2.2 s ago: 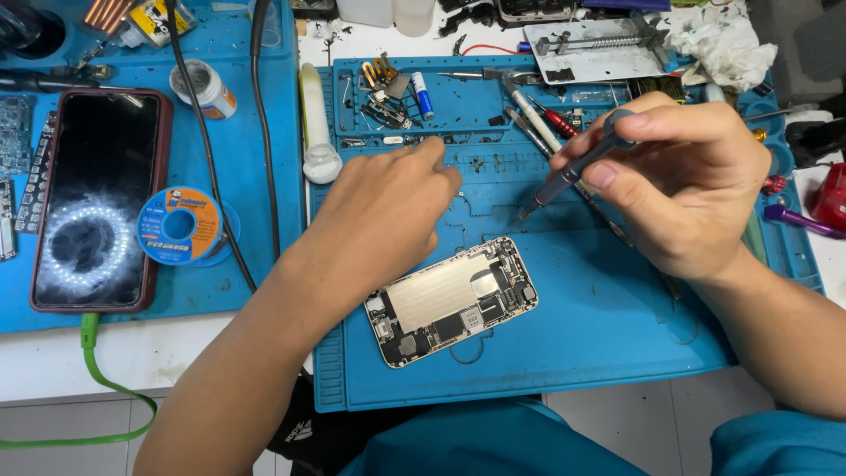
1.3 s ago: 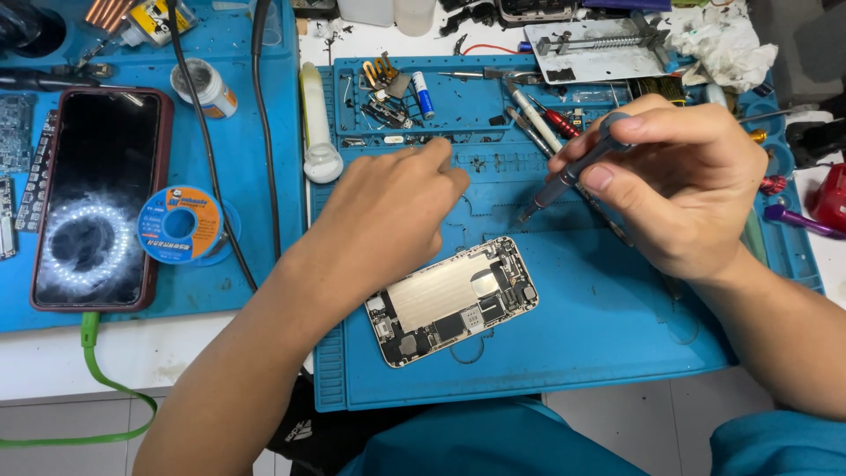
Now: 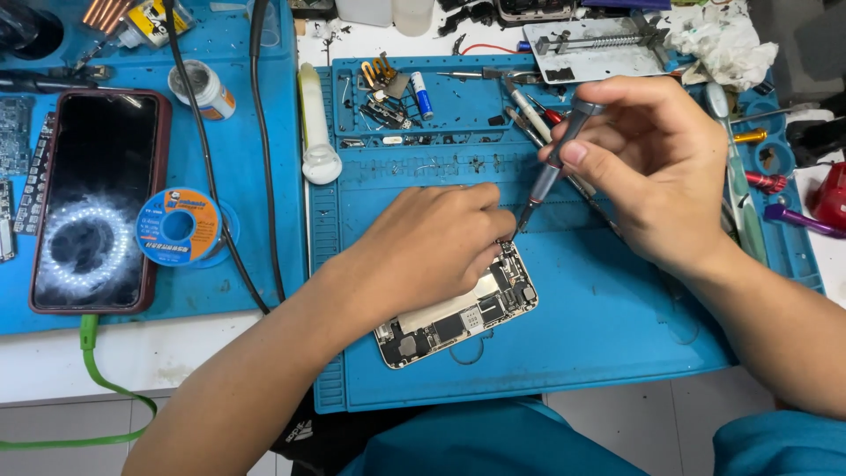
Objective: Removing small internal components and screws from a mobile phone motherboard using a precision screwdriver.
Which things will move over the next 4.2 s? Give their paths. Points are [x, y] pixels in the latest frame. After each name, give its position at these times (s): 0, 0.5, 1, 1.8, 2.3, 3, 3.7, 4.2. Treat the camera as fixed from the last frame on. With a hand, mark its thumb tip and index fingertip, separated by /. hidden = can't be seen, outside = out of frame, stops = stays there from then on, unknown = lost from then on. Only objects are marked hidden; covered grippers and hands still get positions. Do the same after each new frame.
left hand: [492, 244]/[489, 244] [495, 253]/[490, 252] [490, 249]/[483, 261] [406, 197]/[441, 195] [401, 191]/[446, 183] [418, 194]/[450, 190] [443, 209]/[449, 212] [447, 216]/[453, 209]

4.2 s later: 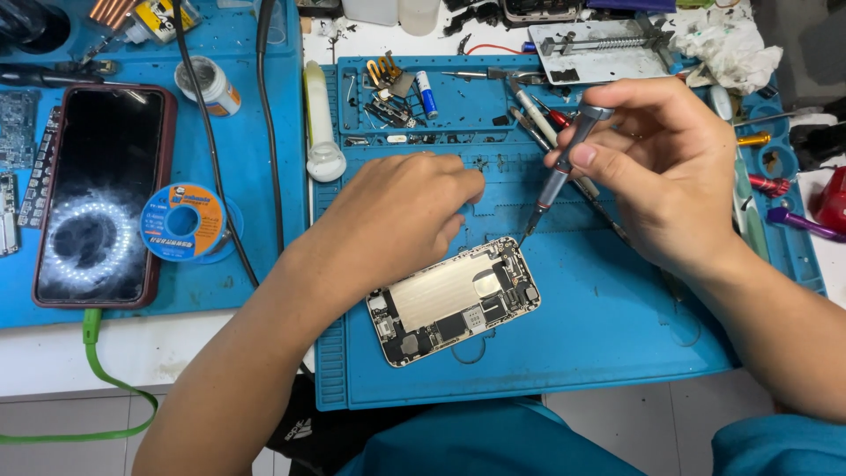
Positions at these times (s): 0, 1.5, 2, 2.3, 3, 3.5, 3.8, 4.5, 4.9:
grey precision screwdriver: [559, 172] [563, 217] [560, 234] [560, 234] [563, 230] [569, 230] [563, 231] [562, 229] [569, 223]
left hand: [450, 216]/[457, 209] [472, 254]/[503, 260] [471, 253]/[505, 256] stops
right hand: [576, 156]/[593, 102] [570, 229]/[610, 188] [564, 244]/[605, 233] [568, 244]/[609, 234] [586, 247]/[590, 237] [596, 247]/[594, 235] [579, 267]/[610, 224] [584, 238]/[608, 212] [602, 224]/[591, 221]

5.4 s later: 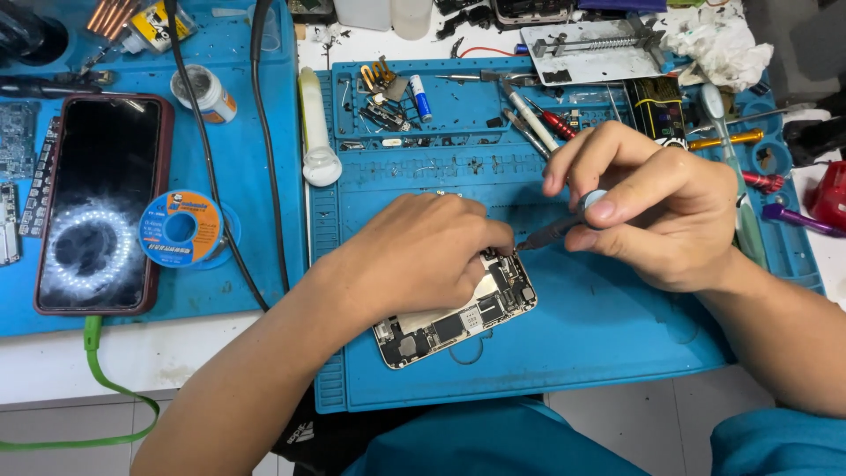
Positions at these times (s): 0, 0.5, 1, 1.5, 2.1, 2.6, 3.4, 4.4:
right hand: [574, 244]/[605, 215] [590, 234]/[591, 215] [586, 230]/[576, 234] [564, 250]/[596, 213] [585, 239]/[585, 234] [579, 230]/[578, 224] [560, 263]/[593, 229] [567, 252]/[590, 224]

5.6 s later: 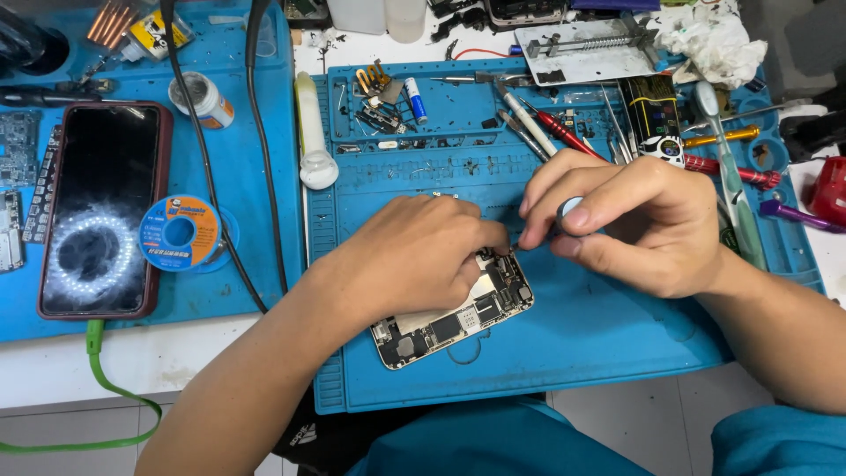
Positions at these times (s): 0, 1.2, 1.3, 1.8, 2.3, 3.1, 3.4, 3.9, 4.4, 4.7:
grey precision screwdriver: [551, 226] [536, 222] [541, 217] [564, 197] [571, 176] [581, 158] [579, 150] [575, 152] [574, 155] [575, 159]
left hand: [461, 254]/[507, 254] [460, 255]/[506, 255] [460, 255]/[505, 253] [479, 244]/[487, 251] [505, 257]/[499, 252] [475, 218]/[460, 229] [425, 196]/[415, 207] [432, 204]/[431, 222] [430, 203]/[436, 217] [461, 230]/[458, 242]
right hand: [560, 247]/[576, 223] [548, 239]/[553, 205] [553, 227]/[565, 198] [582, 202]/[608, 153] [596, 170]/[638, 112] [610, 151]/[672, 88] [611, 140]/[664, 74] [604, 140]/[652, 76] [600, 142]/[650, 82] [600, 144]/[635, 80]

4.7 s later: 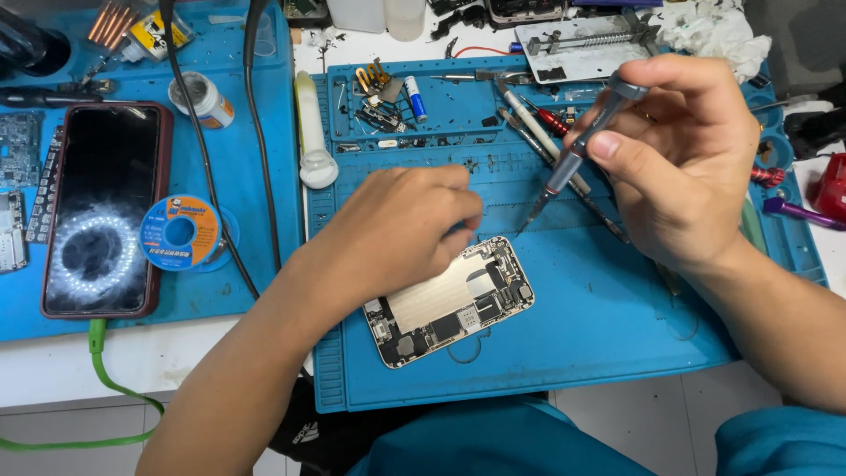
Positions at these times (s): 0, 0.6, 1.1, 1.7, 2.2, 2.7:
grey precision screwdriver: [574, 156] [567, 160] [563, 167] [559, 190] [545, 204] [540, 203]
left hand: [460, 228]/[456, 240] [470, 261]/[480, 280] [482, 273]/[502, 261] [478, 352]/[506, 257] [479, 342]/[492, 252] [479, 341]/[489, 247]
right hand: [598, 141]/[633, 77] [583, 138]/[610, 79] [577, 146]/[600, 83] [571, 166]/[594, 113] [555, 202]/[582, 156] [554, 199]/[580, 154]

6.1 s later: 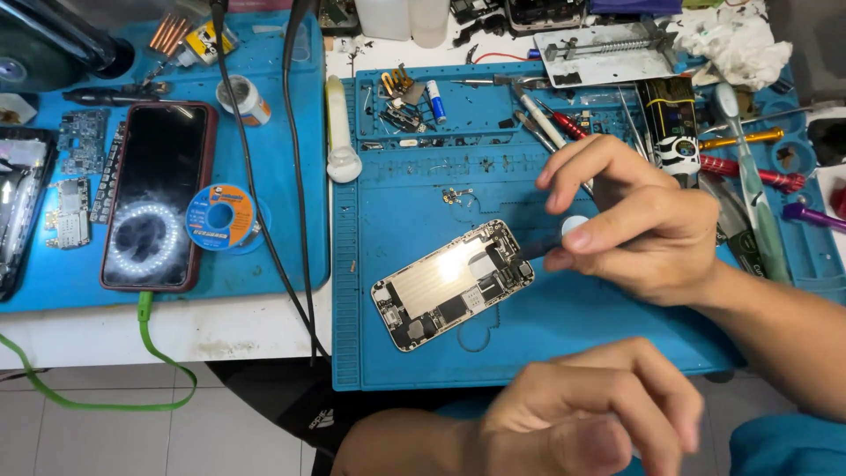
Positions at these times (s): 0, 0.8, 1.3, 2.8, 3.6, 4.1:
grey precision screwdriver: [546, 242] [536, 222] [536, 215] [537, 221] [538, 210] [539, 212]
left hand: [627, 447]/[654, 469] [495, 207]/[515, 140] [455, 153]/[472, 147] [478, 249]/[490, 264] [454, 216]/[448, 224] [433, 205]/[443, 218]
right hand: [557, 268]/[573, 245] [562, 223]/[555, 223] [568, 208]/[564, 202] [556, 232]/[568, 200] [552, 218]/[561, 185] [554, 223]/[567, 189]

